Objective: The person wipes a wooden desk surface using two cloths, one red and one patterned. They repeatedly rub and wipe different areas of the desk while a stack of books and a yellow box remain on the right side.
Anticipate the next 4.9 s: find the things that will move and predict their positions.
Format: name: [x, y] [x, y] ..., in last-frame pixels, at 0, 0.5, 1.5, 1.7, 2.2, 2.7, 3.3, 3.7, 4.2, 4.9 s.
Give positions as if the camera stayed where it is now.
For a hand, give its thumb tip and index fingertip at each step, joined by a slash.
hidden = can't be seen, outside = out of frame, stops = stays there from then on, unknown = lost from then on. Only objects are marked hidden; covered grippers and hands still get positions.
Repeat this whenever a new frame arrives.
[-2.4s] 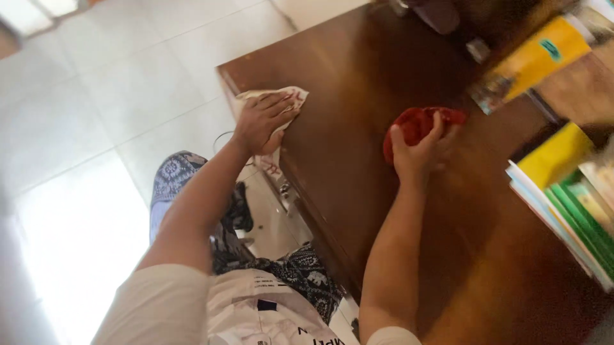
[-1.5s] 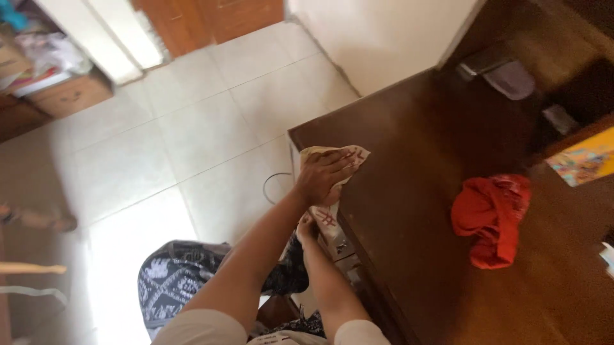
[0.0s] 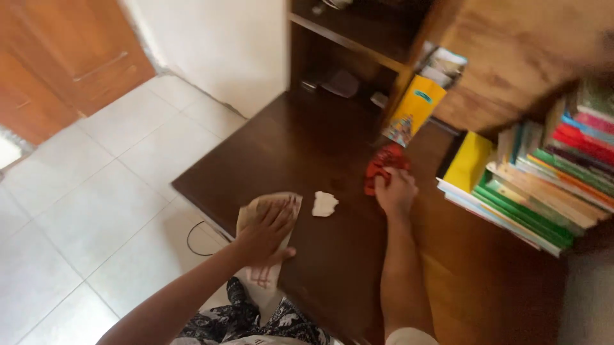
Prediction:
beige cloth with red line pattern: [270, 228] [352, 153] [275, 218] [253, 203] [272, 143] [341, 133] [290, 205] [215, 193] [256, 141] [335, 140]
red cloth: [386, 169] [392, 170] [390, 181] [388, 181] [378, 174] [388, 175] [378, 179] [378, 181] [374, 182] [369, 182]
crumpled white tissue: [324, 204] [373, 191] [367, 229] stops
left hand: [295, 255]/[298, 214] [378, 179]/[374, 141] [309, 230]/[289, 199] [289, 213]/[268, 183] [290, 140]/[270, 115] [374, 151]/[358, 121] [318, 208]/[307, 184] [243, 191]/[228, 169] [278, 137]/[267, 123] [353, 143]/[347, 134]
right hand: [379, 177]/[385, 170] [408, 175]/[405, 169] [408, 181]/[404, 176] [411, 179]/[405, 176] [398, 174]/[396, 169] [405, 173]/[398, 173] [402, 172]/[402, 169] [398, 172]/[396, 168] [396, 174]/[396, 168] [391, 174]/[394, 168]

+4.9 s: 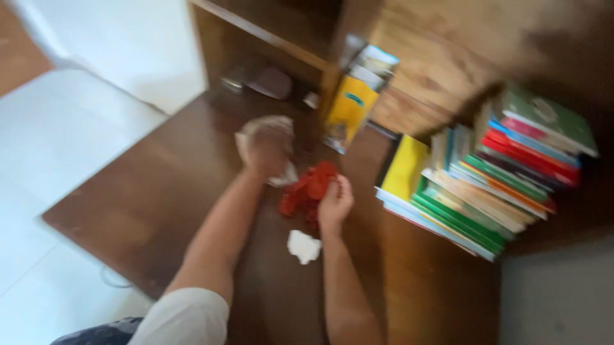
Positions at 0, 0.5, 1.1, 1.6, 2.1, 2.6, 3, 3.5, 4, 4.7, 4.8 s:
beige cloth with red line pattern: [268, 149] [207, 246] [143, 189] [254, 138] [269, 163] [207, 257] [126, 219] [207, 154] [268, 167] [145, 285] [124, 273]
red cloth: [310, 193] [314, 191] [305, 196] [299, 199] [297, 196] [302, 202] [296, 201] [285, 199] [287, 206] [294, 220] [289, 222]
left hand: [288, 151]/[282, 142] [230, 232]/[231, 217] [185, 184]/[158, 158] [289, 153]/[275, 120] [285, 164]/[288, 147] [248, 256]/[225, 219] [179, 215]/[144, 184] [250, 161]/[219, 131] [281, 180]/[286, 153] [191, 287]/[176, 242] [171, 272]/[159, 230]
right hand: [333, 183]/[335, 176] [335, 177]/[331, 176] [325, 184]/[326, 174] [319, 183]/[321, 177] [321, 182]/[322, 175] [324, 187]/[319, 180] [315, 182]/[317, 173] [300, 178]/[304, 173] [310, 176]/[306, 175] [307, 188]/[302, 185] [302, 186]/[301, 197]

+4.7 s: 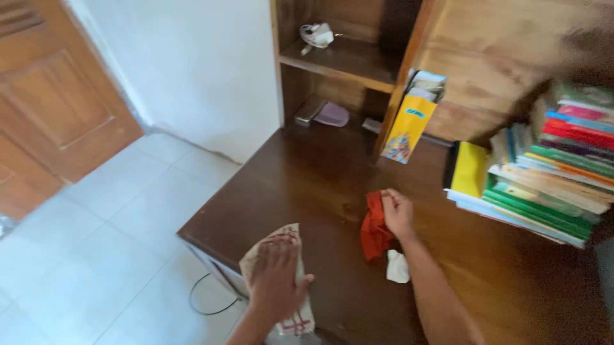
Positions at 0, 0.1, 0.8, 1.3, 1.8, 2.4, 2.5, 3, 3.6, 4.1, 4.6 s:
beige cloth with red line pattern: [278, 275] [259, 268] [287, 168] [353, 166] [302, 268] [224, 218] [234, 207] [336, 163] [298, 237] [280, 276] [275, 277]
red cloth: [376, 225] [374, 227] [371, 230] [374, 225] [370, 224] [368, 231] [366, 231] [369, 220] [387, 202] [519, 298] outside
left hand: [313, 276]/[297, 240] [293, 266]/[279, 234] [311, 165]/[302, 152] [369, 167]/[367, 152] [328, 271]/[323, 240] [255, 208]/[239, 190] [261, 199]/[243, 180] [369, 172]/[348, 149] [326, 243]/[316, 211] [312, 280]/[300, 244] [304, 286]/[295, 251]
right hand: [385, 195]/[380, 194] [382, 193]/[381, 204] [374, 195]/[371, 197] [376, 191]/[375, 197] [384, 186]/[386, 205] [378, 188]/[370, 194] [376, 188]/[369, 194] [380, 187]/[374, 194] [414, 188]/[409, 181] [547, 310]/[561, 302] outside

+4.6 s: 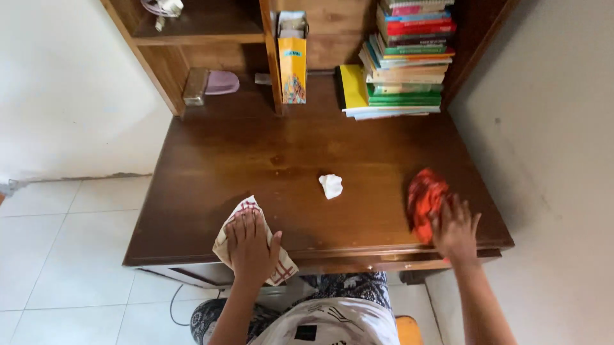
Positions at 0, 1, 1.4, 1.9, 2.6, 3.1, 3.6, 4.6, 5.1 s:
beige cloth with red line pattern: [251, 240] [241, 233] [196, 218] [217, 162] [257, 188] [245, 220] [262, 179] [350, 148] [300, 171]
red cloth: [429, 203] [377, 193] [440, 201] [372, 139] [297, 171] [387, 227] [417, 175] [401, 158] [408, 168]
left hand: [279, 233]/[257, 211] [271, 223]/[246, 205] [227, 207]/[204, 190] [248, 154]/[221, 140] [292, 198]/[268, 167] [279, 221]/[261, 190] [295, 179]/[273, 156] [378, 151]/[365, 130] [325, 169]/[312, 151]
right hand: [434, 217]/[443, 198] [382, 206]/[369, 189] [441, 216]/[446, 197] [370, 149]/[377, 136] [287, 188]/[278, 172] [384, 244]/[376, 231] [398, 181]/[402, 164] [382, 162]/[389, 151] [396, 170]/[406, 159]

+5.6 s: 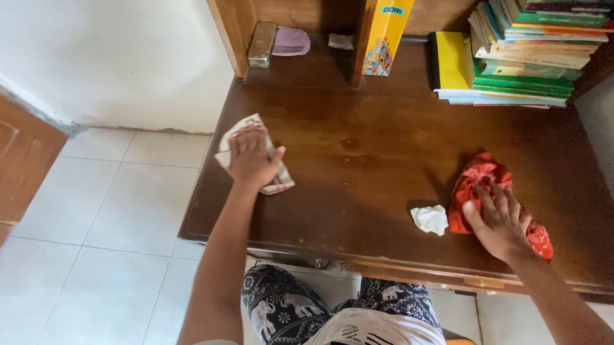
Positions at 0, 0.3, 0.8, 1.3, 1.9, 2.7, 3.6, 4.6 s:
beige cloth with red line pattern: [252, 154] [247, 154] [269, 177] [371, 153] [367, 110] [286, 219] [257, 136] [335, 123]
red cloth: [490, 201] [475, 195] [419, 125] [413, 117] [412, 107] [434, 106] [444, 101] [418, 111]
crumpled white tissue: [430, 219] [414, 213] [394, 132] stops
left hand: [283, 146]/[262, 128] [280, 150]/[256, 128] [306, 176]/[282, 148] [403, 155]/[392, 128] [394, 107]/[379, 88] [319, 211]/[297, 183] [291, 125]/[260, 113] [366, 119]/[348, 108]
right hand: [467, 203]/[477, 185] [430, 214]/[456, 181] [387, 121]/[403, 111] [405, 105]/[407, 98] [398, 101]/[404, 97] [452, 103]/[446, 99] [465, 90]/[454, 81] [435, 98]/[427, 95]

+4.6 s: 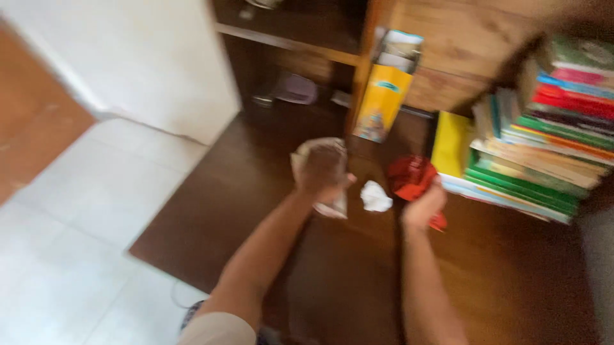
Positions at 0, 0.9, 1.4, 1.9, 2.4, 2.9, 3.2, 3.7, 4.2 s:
beige cloth with red line pattern: [321, 174] [210, 225] [238, 168] [290, 142] [336, 179] [290, 260] [250, 222] [253, 172] [293, 149]
left hand: [353, 178]/[338, 163] [243, 218]/[229, 190] [273, 160]/[247, 143] [332, 147]/[298, 124] [375, 196]/[353, 158] [331, 272]/[314, 224] [288, 223]/[261, 188] [293, 174]/[266, 149] [334, 155]/[305, 126]
right hand: [433, 174]/[428, 169] [445, 190]/[440, 180] [436, 180]/[432, 175] [437, 179]/[418, 182] [439, 178]/[432, 176] [444, 188]/[430, 183] [441, 184]/[426, 189] [423, 178]/[418, 173] [419, 173]/[408, 184]

